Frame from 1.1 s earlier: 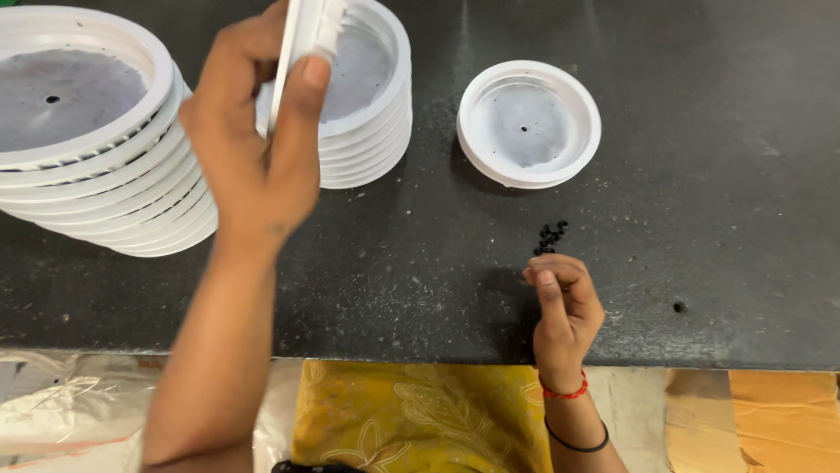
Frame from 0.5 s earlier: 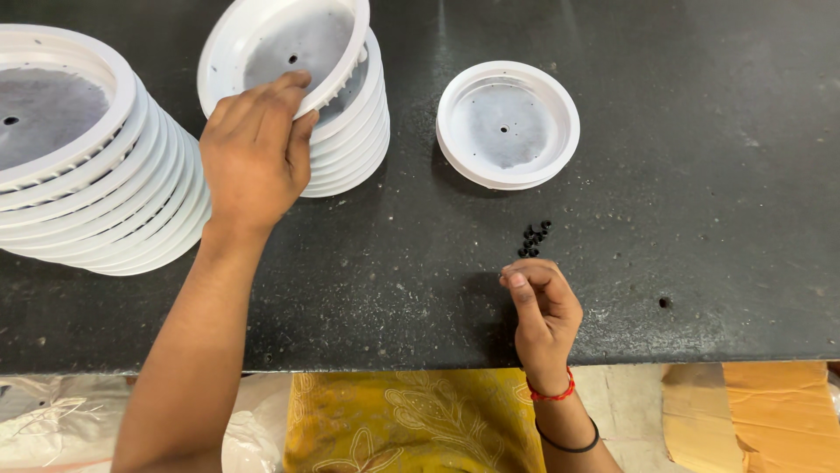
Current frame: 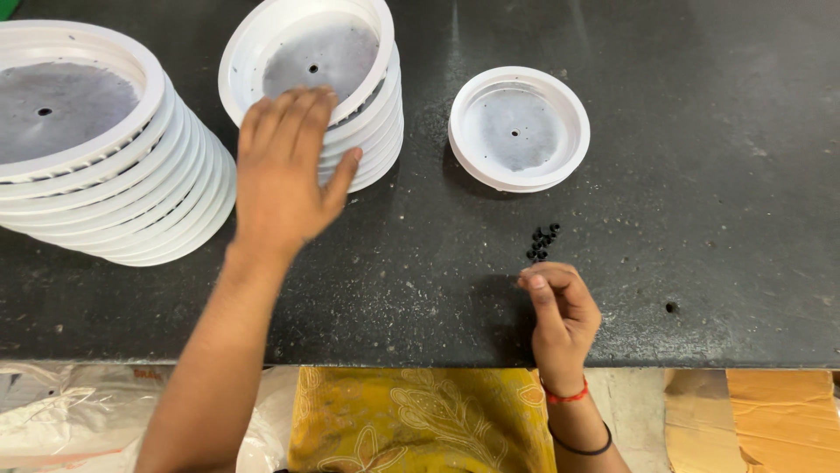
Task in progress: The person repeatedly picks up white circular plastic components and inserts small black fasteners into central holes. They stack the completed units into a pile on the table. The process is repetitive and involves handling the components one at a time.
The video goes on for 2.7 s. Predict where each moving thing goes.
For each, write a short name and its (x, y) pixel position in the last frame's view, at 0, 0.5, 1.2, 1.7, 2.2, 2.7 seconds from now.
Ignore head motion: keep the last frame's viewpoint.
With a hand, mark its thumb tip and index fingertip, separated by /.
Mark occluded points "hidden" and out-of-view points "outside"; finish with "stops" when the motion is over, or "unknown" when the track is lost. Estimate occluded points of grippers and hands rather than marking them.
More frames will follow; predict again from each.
white circular plastic housing: (520, 126) (520, 126) (517, 135) (507, 173) (440, 265) (426, 254)
left hand: (351, 148)/(335, 104) (494, 202)/(492, 161) (509, 195)/(496, 173) (459, 207)/(435, 182) (338, 237)/(373, 237) (348, 229)/(374, 250)
right hand: (538, 280)/(532, 282) (547, 285)/(573, 254) (551, 281)/(564, 270) (555, 285)/(569, 278) (569, 284)/(581, 286) (586, 282)/(591, 280)

